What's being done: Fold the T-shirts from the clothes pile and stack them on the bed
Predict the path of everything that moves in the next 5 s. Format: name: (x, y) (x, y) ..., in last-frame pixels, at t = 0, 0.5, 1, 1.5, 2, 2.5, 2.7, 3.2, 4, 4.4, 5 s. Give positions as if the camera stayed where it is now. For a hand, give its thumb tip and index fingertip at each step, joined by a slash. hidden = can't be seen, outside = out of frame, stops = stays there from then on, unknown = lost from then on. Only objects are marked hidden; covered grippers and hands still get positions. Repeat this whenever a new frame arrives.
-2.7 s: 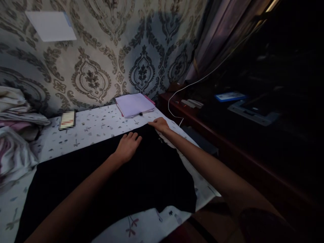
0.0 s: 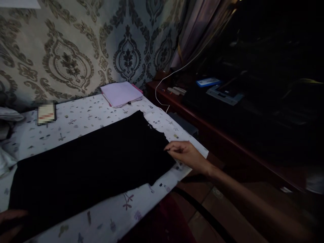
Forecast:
black T-shirt: (99, 169) (94, 160) (103, 155) (102, 153) (106, 152) (101, 156) (102, 156) (94, 154) (98, 152) (102, 151) (101, 154)
right hand: (164, 151)/(164, 151) (156, 125)/(155, 124) (157, 135)/(158, 136) (147, 138)/(146, 131) (132, 145)/(130, 131) (142, 118)/(139, 117) (138, 115)/(139, 115) (141, 112)/(141, 114) (158, 135)/(161, 136) (155, 131)/(153, 128) (126, 149)/(123, 138)

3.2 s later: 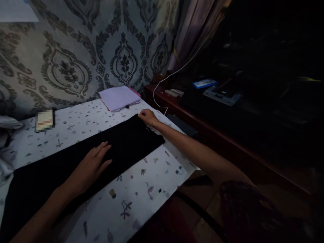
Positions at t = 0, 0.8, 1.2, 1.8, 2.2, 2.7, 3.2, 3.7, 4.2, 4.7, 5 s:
black T-shirt: (91, 161) (95, 158) (100, 157) (98, 160) (101, 160) (101, 164) (97, 161) (80, 170) (80, 171) (76, 174) (81, 176)
left hand: (110, 161)/(111, 147) (111, 168)/(112, 160) (111, 168)/(113, 156) (32, 181)/(35, 170) (71, 149)/(75, 143) (135, 117)/(138, 113) (122, 116)/(126, 113) (90, 137)/(92, 133) (82, 142)/(85, 140) (78, 137)/(87, 134) (114, 139)/(116, 129)
right hand: (139, 116)/(139, 118) (156, 138)/(159, 140) (153, 135)/(151, 132) (123, 154)/(120, 143) (147, 138)/(148, 129) (156, 137)/(161, 138) (143, 141)/(148, 141) (112, 170)/(107, 175) (103, 177)/(97, 186) (93, 183)/(93, 179) (108, 169)/(106, 153)

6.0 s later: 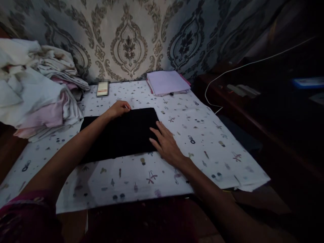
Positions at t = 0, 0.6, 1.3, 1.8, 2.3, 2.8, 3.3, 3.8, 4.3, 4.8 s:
black T-shirt: (124, 134) (118, 133) (122, 134) (102, 129) (95, 131) (97, 136) (102, 136) (99, 134) (98, 137) (117, 127)
left hand: (129, 111)/(130, 111) (151, 135)/(147, 118) (132, 120)/(130, 113) (97, 124)/(96, 121) (86, 127)/(87, 125) (107, 126)/(112, 120) (124, 116)/(127, 110) (96, 116)/(101, 112) (100, 120)/(98, 118) (95, 121)/(93, 124)
right hand: (150, 138)/(150, 128) (156, 134)/(156, 124) (141, 124)/(141, 118) (85, 151)/(80, 141) (86, 157)/(82, 149) (82, 168)/(80, 155) (81, 176)/(80, 155) (80, 175)/(78, 157) (110, 147)/(119, 149) unknown

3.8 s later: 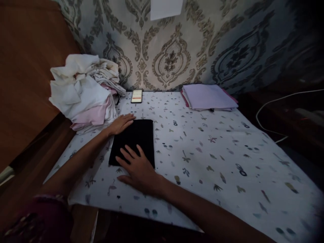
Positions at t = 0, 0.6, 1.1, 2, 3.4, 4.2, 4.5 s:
black T-shirt: (134, 140) (132, 143) (155, 138) (155, 147) (158, 148) (158, 147) (154, 148)
left hand: (132, 122)/(135, 118) (136, 126)/(132, 124) (136, 128)/(131, 130) (150, 127)/(145, 126) (183, 124)/(176, 126) (154, 129)/(152, 121) (150, 140)/(147, 127)
right hand: (116, 178)/(115, 159) (145, 156)/(154, 160) unknown

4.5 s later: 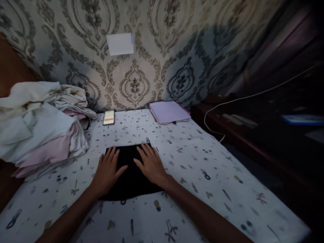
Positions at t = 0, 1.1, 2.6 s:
black T-shirt: (130, 173) (132, 173) (168, 108)
left hand: (126, 164)/(121, 150) (118, 167)/(117, 167) (161, 110)/(158, 106)
right hand: (135, 158)/(138, 147) (150, 169)/(148, 165) (182, 105)/(182, 106)

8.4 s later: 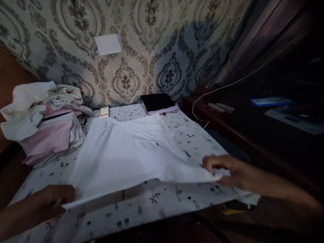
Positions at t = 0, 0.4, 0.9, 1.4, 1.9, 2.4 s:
white T-shirt with small logo: (132, 154) (134, 166) (135, 157) (132, 147) (133, 151) (135, 154)
right hand: (207, 176)/(210, 176) (169, 145)/(162, 145) (159, 102)/(157, 101) (143, 94)/(141, 90) (165, 126)/(162, 125) (173, 133)/(176, 136)

